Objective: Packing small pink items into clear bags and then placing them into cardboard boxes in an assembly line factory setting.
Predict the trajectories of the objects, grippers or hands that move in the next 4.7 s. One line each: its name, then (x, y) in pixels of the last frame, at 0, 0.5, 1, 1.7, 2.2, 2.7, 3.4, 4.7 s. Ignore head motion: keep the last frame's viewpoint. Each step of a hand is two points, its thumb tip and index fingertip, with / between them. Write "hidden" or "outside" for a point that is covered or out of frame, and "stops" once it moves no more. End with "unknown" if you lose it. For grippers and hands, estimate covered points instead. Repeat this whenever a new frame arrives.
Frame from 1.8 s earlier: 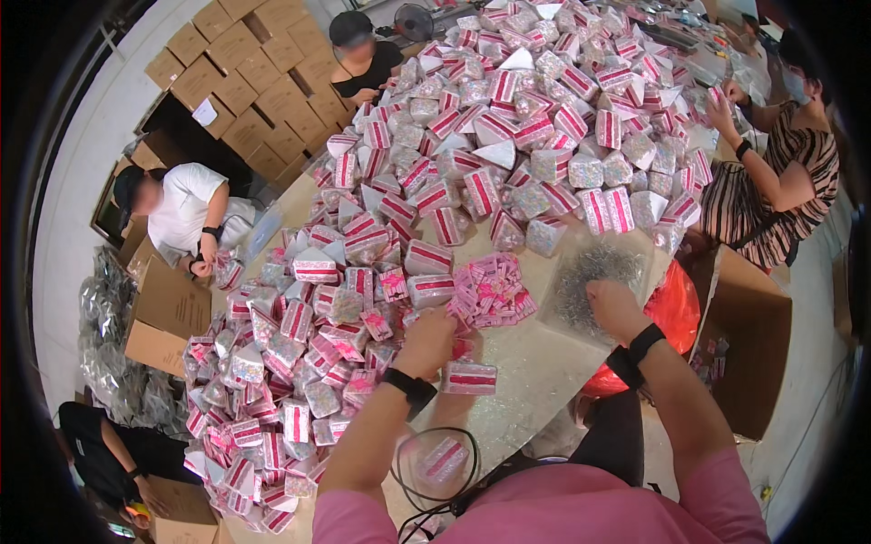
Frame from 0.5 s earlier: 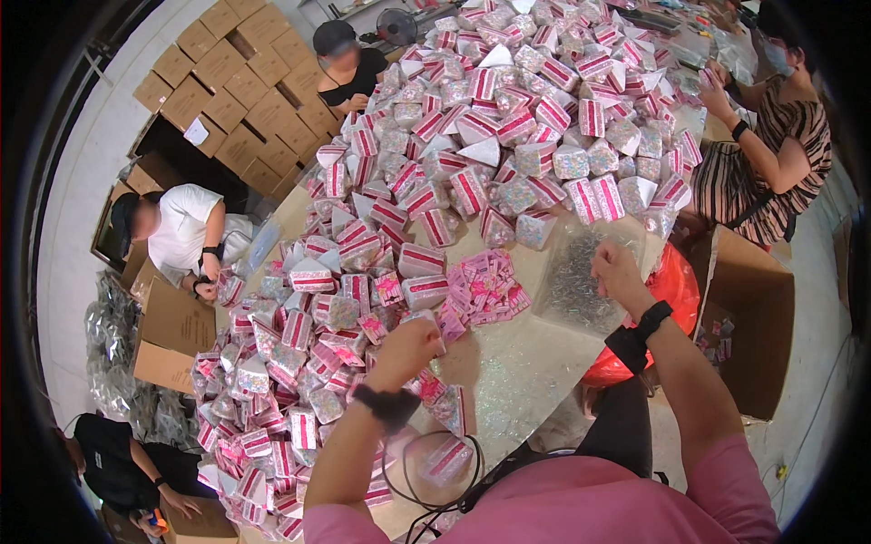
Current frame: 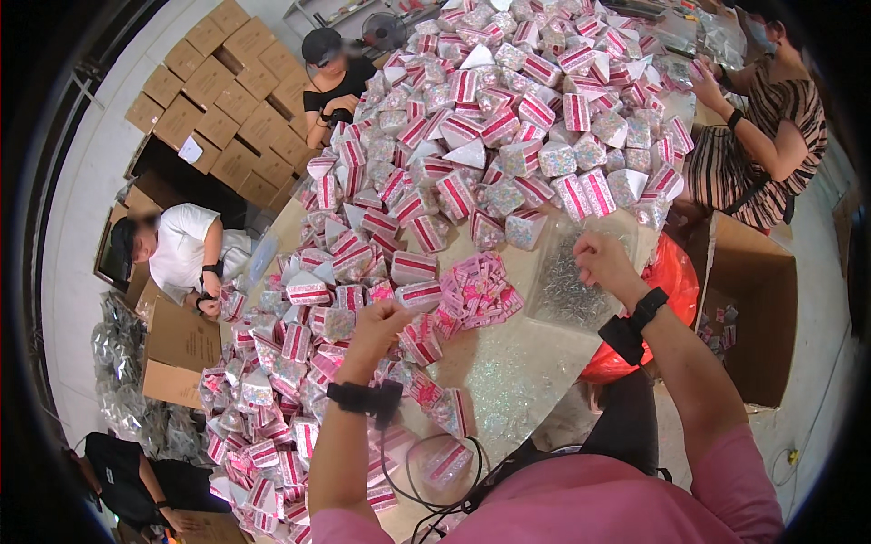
pink paper tag: (407, 313) (449, 332) hidden hidden hidden hidden hidden hidden
left hand: (409, 313)/(407, 323) (455, 325)/(458, 334) (482, 343)/(488, 353) (497, 356)/(502, 363) (499, 357)/(503, 364) (500, 357)/(504, 366) (501, 365)/(506, 373) (502, 367)/(508, 376)
right hand: (583, 255)/(579, 256) (576, 259)/(575, 259) (584, 266)/(579, 263) (582, 260)/(583, 262) (588, 260)/(588, 261) (590, 264)/(593, 266) (581, 266)/(582, 267) (582, 273)/(580, 272)

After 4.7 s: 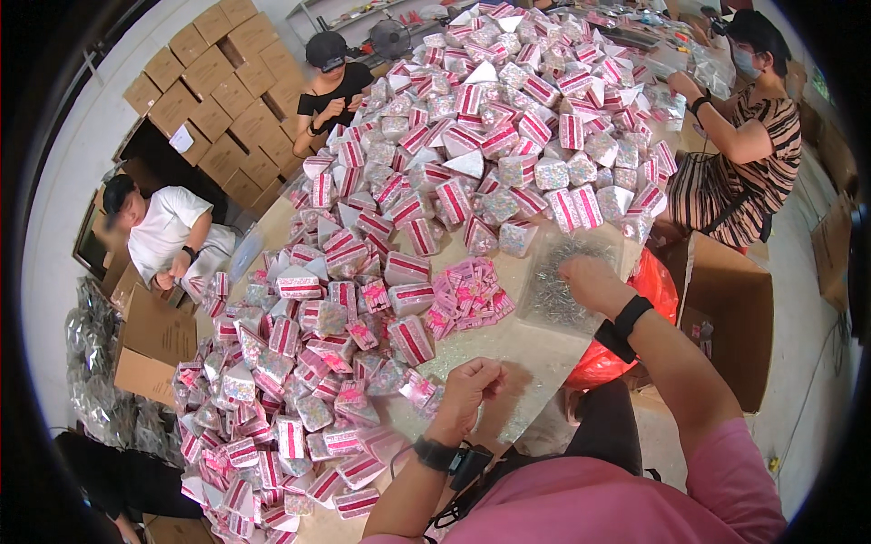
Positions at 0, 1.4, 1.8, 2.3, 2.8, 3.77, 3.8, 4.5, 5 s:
glittery cake-slice item with pink stripes: (480, 238) (480, 238) (480, 238) (480, 238) (480, 238) (480, 238) (480, 238) (478, 232) (438, 246)
pink paper tag: hidden (499, 368) (521, 373) (529, 400) (547, 418) hidden hidden hidden hidden
small metal chain fastener: hidden (504, 352) (505, 359) (497, 374) (509, 397) (510, 375) (510, 374) hidden hidden
left hand: (496, 366)/(502, 374) (476, 352)/(508, 355) (489, 368)/(494, 358) (494, 366)/(490, 364) (506, 413)/(508, 377) (506, 369)/(505, 383) (507, 369)/(505, 382) (478, 235)/(469, 206) (441, 256)/(428, 245)
right hand: (572, 280)/(569, 279) (510, 349)/(509, 350) (514, 346)/(511, 347) (498, 366)/(498, 374) (508, 402)/(512, 411) (515, 380)/(517, 373) (515, 378)/(517, 373) (543, 369)/(544, 367) (551, 344)/(548, 341)

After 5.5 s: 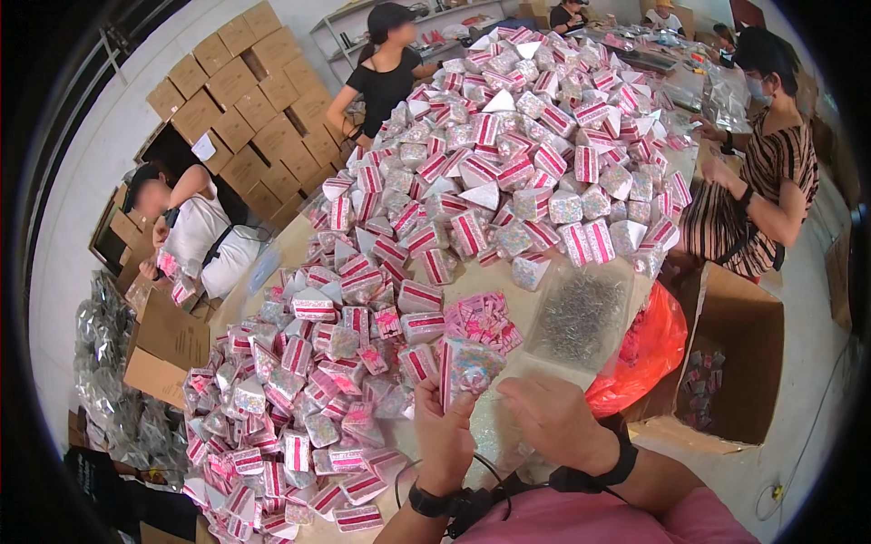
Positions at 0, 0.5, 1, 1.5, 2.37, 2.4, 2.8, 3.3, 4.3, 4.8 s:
glittery cake-slice item with pink stripes: (465, 370) (457, 380) (460, 382) (453, 388) (466, 381) (467, 380) (323, 334) hidden hidden hidden
pink paper tag: hidden hidden hidden hidden hidden hidden hidden (437, 353) (439, 335) (466, 369)
left hand: (465, 393)/(446, 373) (470, 404)/(433, 382) (477, 404)/(437, 382) (478, 407)/(426, 387) (489, 400)/(438, 382) (489, 399)/(438, 382) (331, 344)/(312, 341) (441, 360)/(434, 336) (458, 344)/(437, 318) (468, 358)/(464, 340)
right hand: (513, 405)/(507, 392) (504, 410)/(496, 400) (507, 414)/(502, 396) (509, 409)/(511, 404) (498, 389)/(499, 363) (495, 388)/(497, 360) (506, 388)/(501, 379) (583, 342)/(581, 336) (582, 305)/(580, 305) (585, 304)/(579, 305)

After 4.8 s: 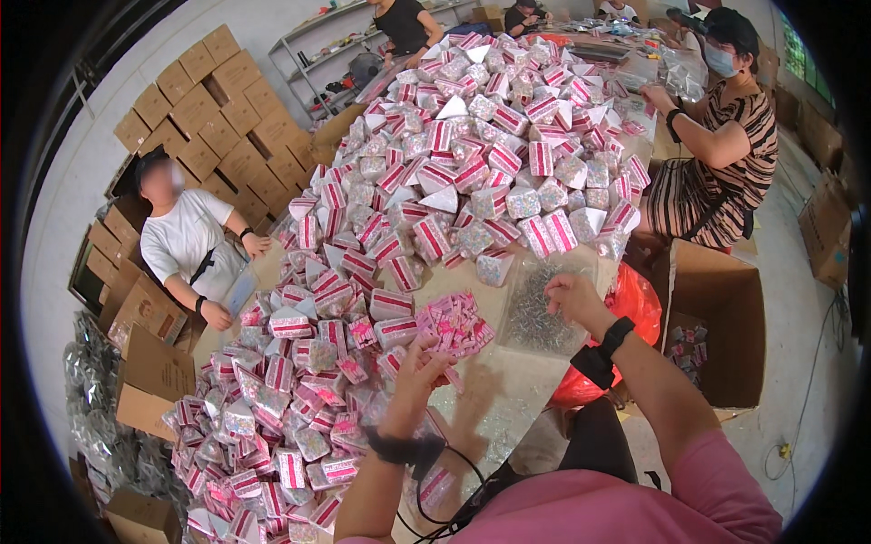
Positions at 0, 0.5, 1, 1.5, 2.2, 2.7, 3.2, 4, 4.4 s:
pink paper tag: (442, 367) (470, 405) (490, 413) (489, 421) (487, 424) (495, 427) stops
small metal chain fastener: (550, 305) (524, 329) (496, 367) (485, 376) (494, 374) (489, 392) stops
left hand: (442, 357)/(437, 340) (466, 375)/(479, 370) (494, 382)/(503, 373) (492, 390)/(496, 384) (477, 385)/(498, 399) (484, 392)/(511, 400) (487, 393)/(519, 400) (487, 392)/(515, 411) (490, 400)/(517, 409)
right hand: (552, 292)/(547, 294) (532, 320)/(527, 324) (507, 345)/(495, 348) (492, 360)/(480, 360) (501, 364)/(497, 364) (492, 382)/(491, 388) (499, 379)/(495, 381) (497, 376)/(491, 378) (493, 378)/(489, 388)

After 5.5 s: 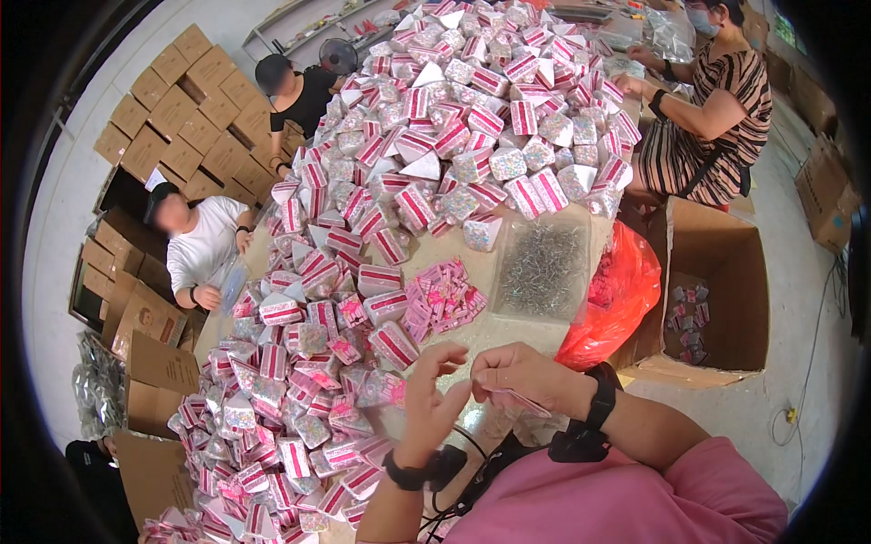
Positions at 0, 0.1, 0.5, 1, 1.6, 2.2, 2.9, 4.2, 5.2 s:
glittery cake-slice item with pink stripes: (480, 233) (480, 233) (480, 233) (480, 233) (480, 233) (485, 225) (452, 327) (476, 381) (453, 374)
pink paper tag: (520, 401) (521, 405) (509, 416) hidden hidden hidden hidden hidden hidden
small metal chain fastener: (474, 382) (475, 392) (474, 390) (474, 378) (503, 347) hidden hidden hidden hidden
left hand: (469, 378)/(465, 353) (471, 397)/(476, 359) (469, 388)/(465, 393) (473, 376)/(469, 390) (500, 345)/(500, 359) (489, 238)/(459, 230) (440, 354)/(425, 306) (486, 392)/(462, 362) (476, 398)/(427, 353)
right hand: (476, 374)/(478, 388) (476, 384)/(481, 397) (472, 387)/(475, 394) (485, 383)/(484, 373) (512, 356)/(509, 347) (558, 335)/(555, 336) (546, 348)/(542, 351) (505, 387)/(495, 391) (506, 392)/(503, 394)

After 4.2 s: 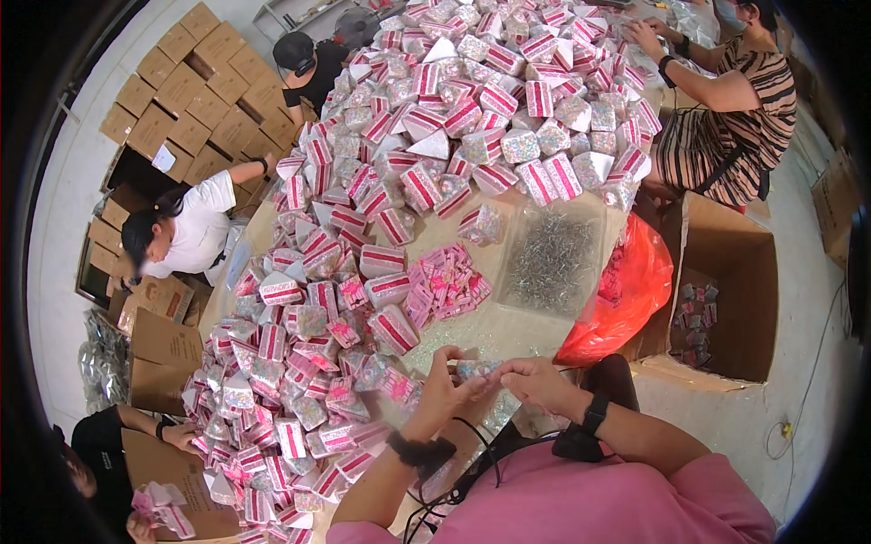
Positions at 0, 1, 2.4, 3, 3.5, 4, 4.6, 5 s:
glittery cake-slice item with pink stripes: (474, 373) (450, 366) (455, 371) stops
left hand: (484, 384)/(461, 351) (472, 392)/(425, 343) (486, 391)/(429, 347) (483, 394)/(427, 348) (483, 396)/(427, 350) stops
right hand: (503, 380)/(493, 384) (502, 391)/(499, 392) (490, 402)/(498, 398) (494, 400)/(497, 396) (495, 401)/(498, 397) (494, 402)/(499, 398) (496, 401)/(499, 397) (493, 393)/(498, 395)

